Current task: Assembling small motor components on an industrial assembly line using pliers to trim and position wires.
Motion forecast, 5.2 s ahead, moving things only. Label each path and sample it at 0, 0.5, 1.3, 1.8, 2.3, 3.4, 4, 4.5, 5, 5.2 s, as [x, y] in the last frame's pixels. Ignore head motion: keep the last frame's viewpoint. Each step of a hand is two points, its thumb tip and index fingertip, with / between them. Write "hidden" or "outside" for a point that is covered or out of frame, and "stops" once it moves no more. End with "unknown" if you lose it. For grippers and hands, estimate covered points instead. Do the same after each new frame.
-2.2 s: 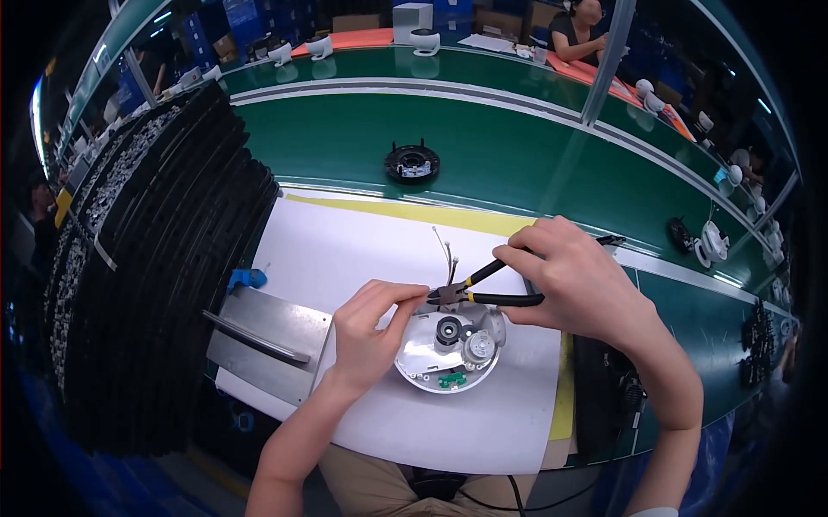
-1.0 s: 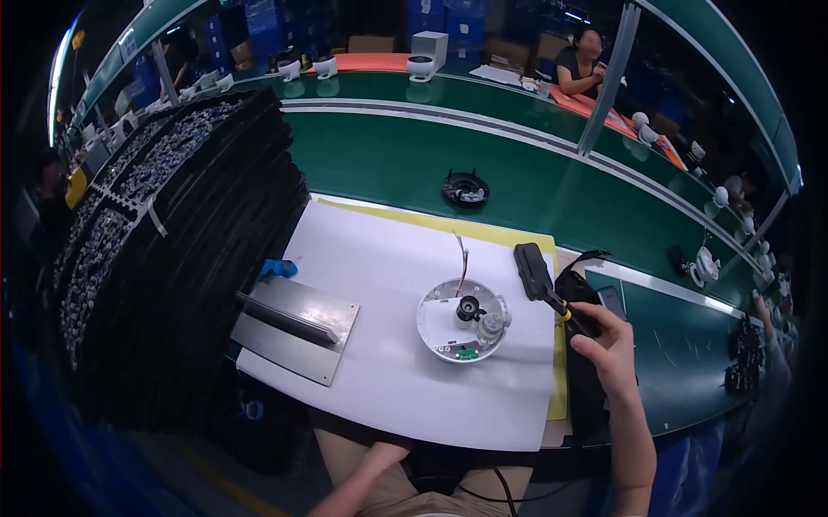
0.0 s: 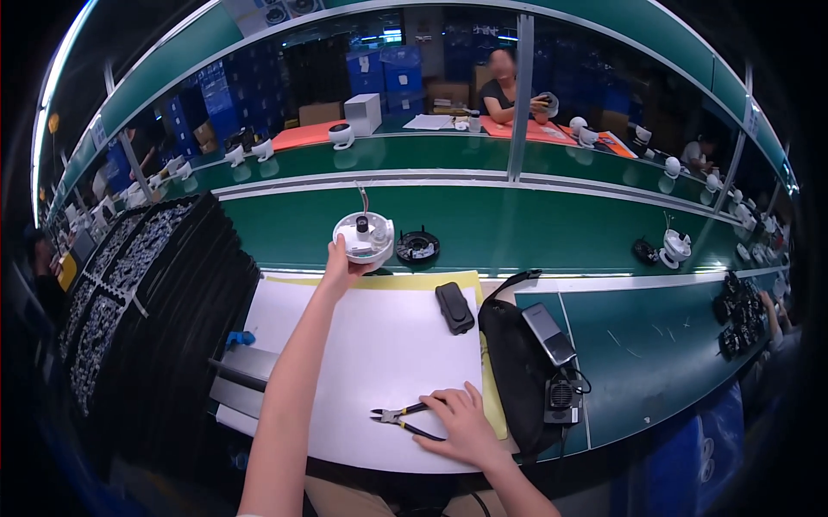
black and yellow cutting pliers: [404, 417] [402, 414] [374, 301] [355, 298] [380, 293] [356, 284] [379, 282] [370, 285] [376, 285] [396, 280]
white round motor housing with wires: [364, 240] [487, 260] stops
left hand: [341, 235]/[351, 239] [338, 223]/[343, 239] [381, 303]/[390, 304] [367, 302]/[377, 304] [363, 309]/[388, 298] [342, 301]/[364, 300] [343, 300]/[373, 303] [350, 301]/[376, 308] [341, 301]/[375, 303] [363, 303]/[383, 300]
right hand: [422, 438]/[427, 401] [419, 433]/[432, 393] [401, 318]/[384, 314] [377, 330]/[377, 334] [364, 340]/[368, 324] [357, 319]/[361, 326] [359, 314]/[366, 329] [355, 316]/[363, 332] [357, 319]/[359, 325] [372, 301]/[373, 307]

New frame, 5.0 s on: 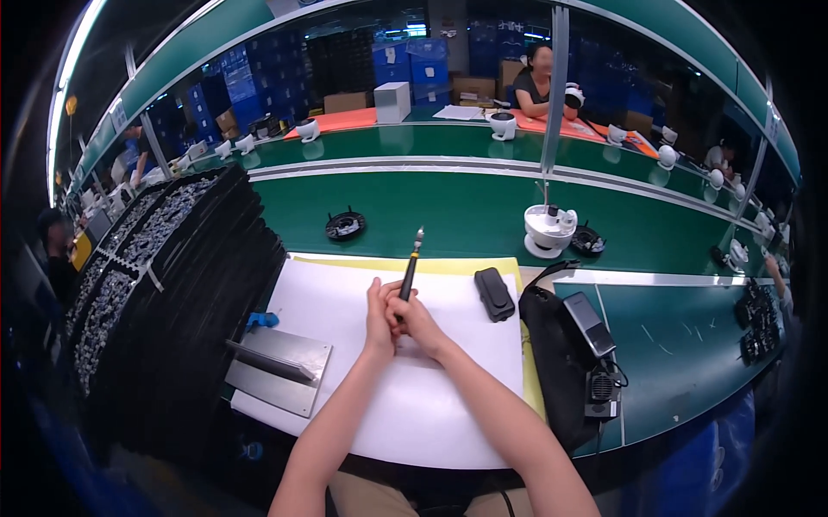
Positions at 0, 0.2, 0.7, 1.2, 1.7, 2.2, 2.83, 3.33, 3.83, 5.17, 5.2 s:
black and yellow cutting pliers: [411, 265] [432, 261] [459, 269] [450, 260] [436, 263] [435, 265] stops
left hand: [374, 281]/[408, 285] [397, 284]/[417, 282] [441, 307]/[407, 281] [446, 307]/[421, 276] [407, 295]/[400, 274] [394, 290]/[417, 282] [387, 288]/[399, 277] [397, 288]/[406, 282] [401, 288]/[418, 288] stops
right hand: [390, 300]/[391, 307] [407, 282]/[406, 289] [420, 280]/[449, 281] [415, 288]/[436, 275] [398, 287]/[418, 284] [395, 290]/[427, 275] [394, 292]/[423, 272] [402, 290]/[422, 272] [398, 290]/[418, 276] stops

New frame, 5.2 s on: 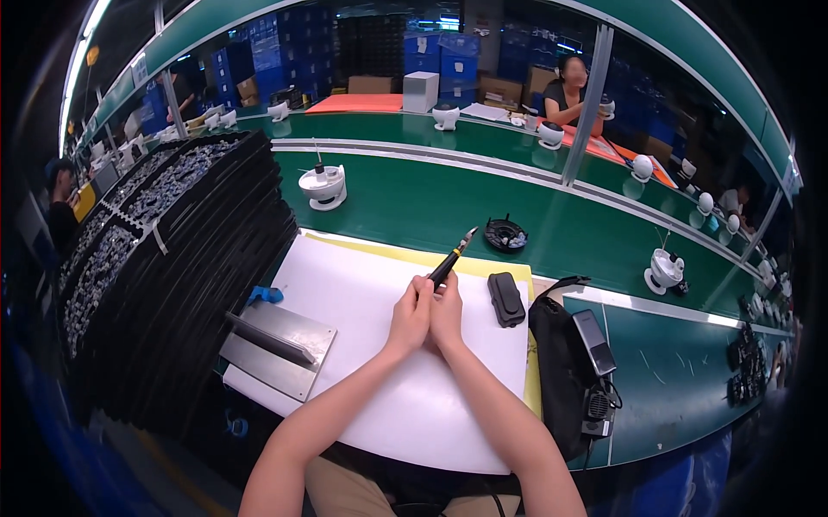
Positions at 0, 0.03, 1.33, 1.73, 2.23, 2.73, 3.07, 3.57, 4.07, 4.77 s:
black and yellow cutting pliers: [452, 258] [450, 259] [450, 263] [489, 239] [495, 299] [470, 302] [454, 306] [447, 307] [440, 307] [438, 306]
white round motor housing with wires: [322, 186] [322, 186] [353, 188] [398, 267] [416, 339] stops
left hand: [425, 283]/[437, 281] [425, 283]/[436, 281] [341, 193]/[349, 192] [380, 268]/[391, 267] [375, 364]/[368, 351] [391, 305]/[390, 303] stops
right hand: [417, 280]/[436, 273] [417, 280]/[436, 272] [428, 274]/[435, 270] [470, 250]/[468, 251] [505, 346]/[495, 326] [516, 340]/[503, 283] [506, 333]/[486, 284] [504, 328]/[480, 281] [498, 328]/[474, 282] [497, 320]/[470, 282]

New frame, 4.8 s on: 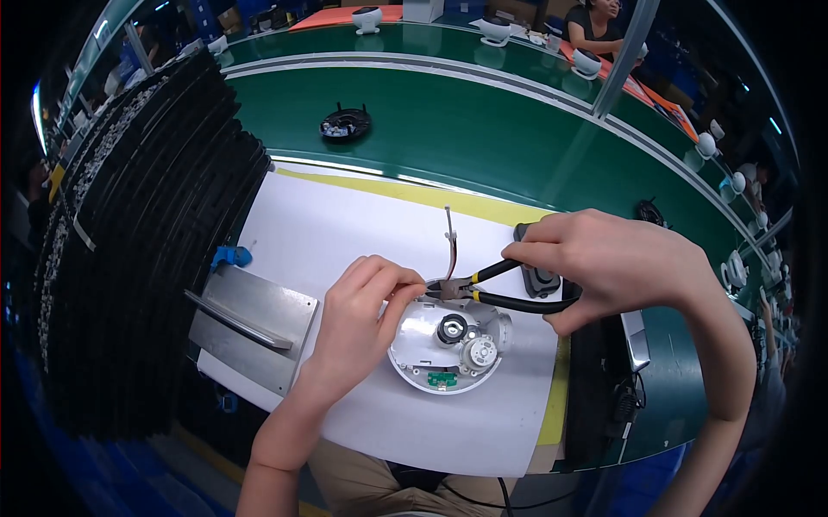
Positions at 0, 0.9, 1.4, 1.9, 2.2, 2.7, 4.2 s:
black and yellow cutting pliers: [480, 288] [558, 272] [557, 356] [462, 446] [451, 422] [451, 414] [492, 229]
white round motor housing with wires: [449, 343] [449, 343] [449, 343] [460, 341] [518, 179] [533, 151] hidden
left hand: [409, 290]/[413, 287] [369, 476]/[369, 474] [408, 432]/[409, 421] [406, 312]/[433, 307] [467, 170]/[483, 180] [494, 132]/[485, 153] [445, 267]/[448, 305]
right hand: [563, 317]/[528, 254] [611, 341]/[588, 259] [556, 426]/[570, 354] [486, 486]/[494, 434] [473, 462]/[483, 412] [469, 460]/[479, 404] [489, 273]/[494, 254]

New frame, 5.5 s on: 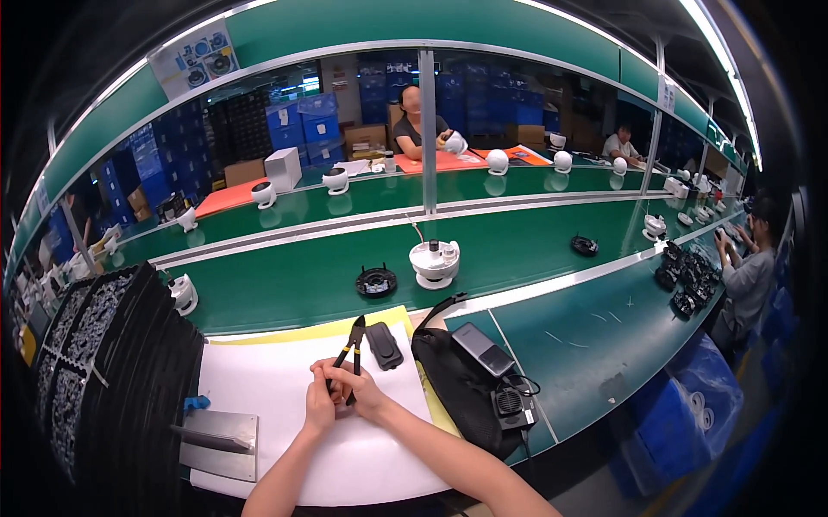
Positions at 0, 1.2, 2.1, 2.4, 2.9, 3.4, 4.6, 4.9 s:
black and yellow cutting pliers: [352, 354] [354, 353] [345, 345] [331, 344] [339, 349] [341, 342] [334, 340] [359, 327]
left hand: [314, 367]/[331, 397] [320, 370]/[338, 398] [311, 364]/[323, 393] [310, 372]/[328, 395] [334, 375]/[344, 392] [334, 372]/[344, 389] [330, 371]/[340, 389] [270, 332]/[290, 338]
right hand: [330, 369]/[317, 369] [332, 364]/[322, 368] [339, 354]/[338, 355] [326, 363]/[336, 361] [324, 372]/[327, 362] [324, 369]/[330, 351] [321, 367]/[322, 361] [341, 349]/[347, 348]

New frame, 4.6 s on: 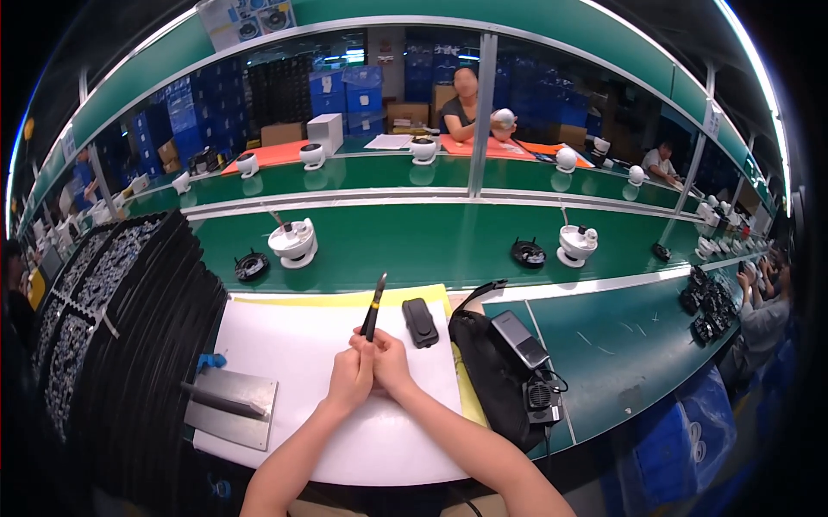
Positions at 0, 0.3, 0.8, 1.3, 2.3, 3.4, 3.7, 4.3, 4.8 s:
black and yellow cutting pliers: [373, 311] [399, 301] [390, 307] [394, 308] [408, 345] [398, 341] stops
white round motor housing with wires: [294, 243] [294, 243] [313, 238] [322, 250] [355, 375] [366, 382] stops
left hand: [366, 343]/[372, 363] [303, 295]/[322, 304] [295, 242]/[296, 255] [301, 259]/[311, 251] [356, 339]/[358, 338] [360, 341]/[364, 335] stops
right hand: [354, 338]/[355, 332] [377, 321]/[382, 321] [366, 326]/[379, 325] [380, 319]/[383, 323] [452, 363]/[445, 322] [442, 353]/[434, 317] [439, 352]/[432, 316] stops

